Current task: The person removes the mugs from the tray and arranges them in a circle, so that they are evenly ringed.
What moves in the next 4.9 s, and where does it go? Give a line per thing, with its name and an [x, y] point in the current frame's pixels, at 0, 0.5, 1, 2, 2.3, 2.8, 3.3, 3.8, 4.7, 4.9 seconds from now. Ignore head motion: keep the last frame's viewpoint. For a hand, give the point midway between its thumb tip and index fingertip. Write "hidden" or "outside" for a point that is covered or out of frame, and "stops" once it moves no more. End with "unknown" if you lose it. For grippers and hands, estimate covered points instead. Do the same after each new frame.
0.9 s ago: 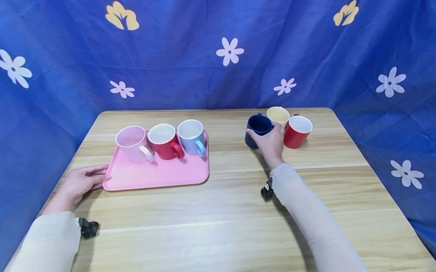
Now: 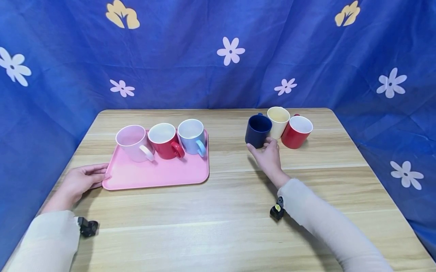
light blue mug: [192, 137] [192, 137] [192, 137] [192, 137] [191, 137] [191, 137] [191, 137] [192, 137] [197, 140] [201, 142]
right hand: [246, 142] [227, 146] [206, 147] [192, 144] [189, 146] [186, 146] [186, 147] [186, 146] [196, 151] [202, 153]

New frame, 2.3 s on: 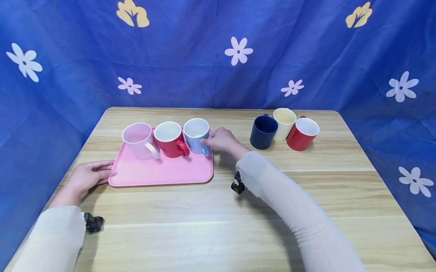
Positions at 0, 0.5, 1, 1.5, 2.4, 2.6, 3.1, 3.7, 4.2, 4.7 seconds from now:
light blue mug: [197, 136] [197, 136] [197, 136] [197, 136] [202, 139] [207, 141] [223, 150] [243, 157] [265, 161] [292, 160]
right hand: [194, 145] [192, 145] [192, 146] [191, 145] [202, 151] [208, 152] [228, 159] [249, 165] [273, 168] [298, 169]

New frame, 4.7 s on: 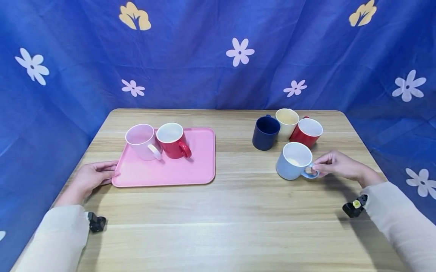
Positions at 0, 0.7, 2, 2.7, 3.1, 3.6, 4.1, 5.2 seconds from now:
light blue mug: [294, 161] [309, 158] stops
right hand: [301, 170] [317, 168] [321, 164] [331, 142] [318, 134] [282, 137] [249, 142] [201, 148]

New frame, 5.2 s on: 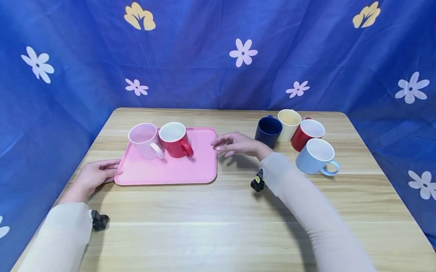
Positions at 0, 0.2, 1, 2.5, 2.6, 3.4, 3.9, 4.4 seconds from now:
red mug with white inside: [174, 140] [174, 140] [174, 140] [175, 140] [175, 141] [184, 145] [195, 146] [210, 149]
right hand: [203, 148] [197, 147] [178, 149] [172, 150] [172, 150] [184, 154] [198, 155] [215, 157]

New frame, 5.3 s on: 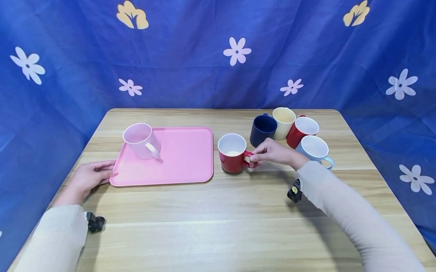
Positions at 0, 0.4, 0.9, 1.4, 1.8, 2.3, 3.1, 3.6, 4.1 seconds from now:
red mug with white inside: [232, 153] [247, 156] [262, 160] [277, 161] [286, 162] [291, 162] [292, 163] [287, 162] [287, 162]
right hand: [239, 162] [252, 166] [266, 170] [281, 174] [291, 177] [294, 177] [295, 178] [301, 174] [303, 161]

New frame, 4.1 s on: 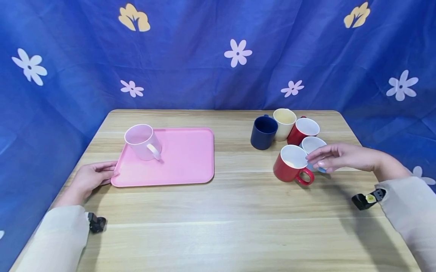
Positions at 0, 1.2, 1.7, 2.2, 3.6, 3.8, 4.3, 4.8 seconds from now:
right hand: [304, 162] [221, 145] [193, 147] [173, 149] [139, 150] [137, 150] [138, 150] [142, 156]

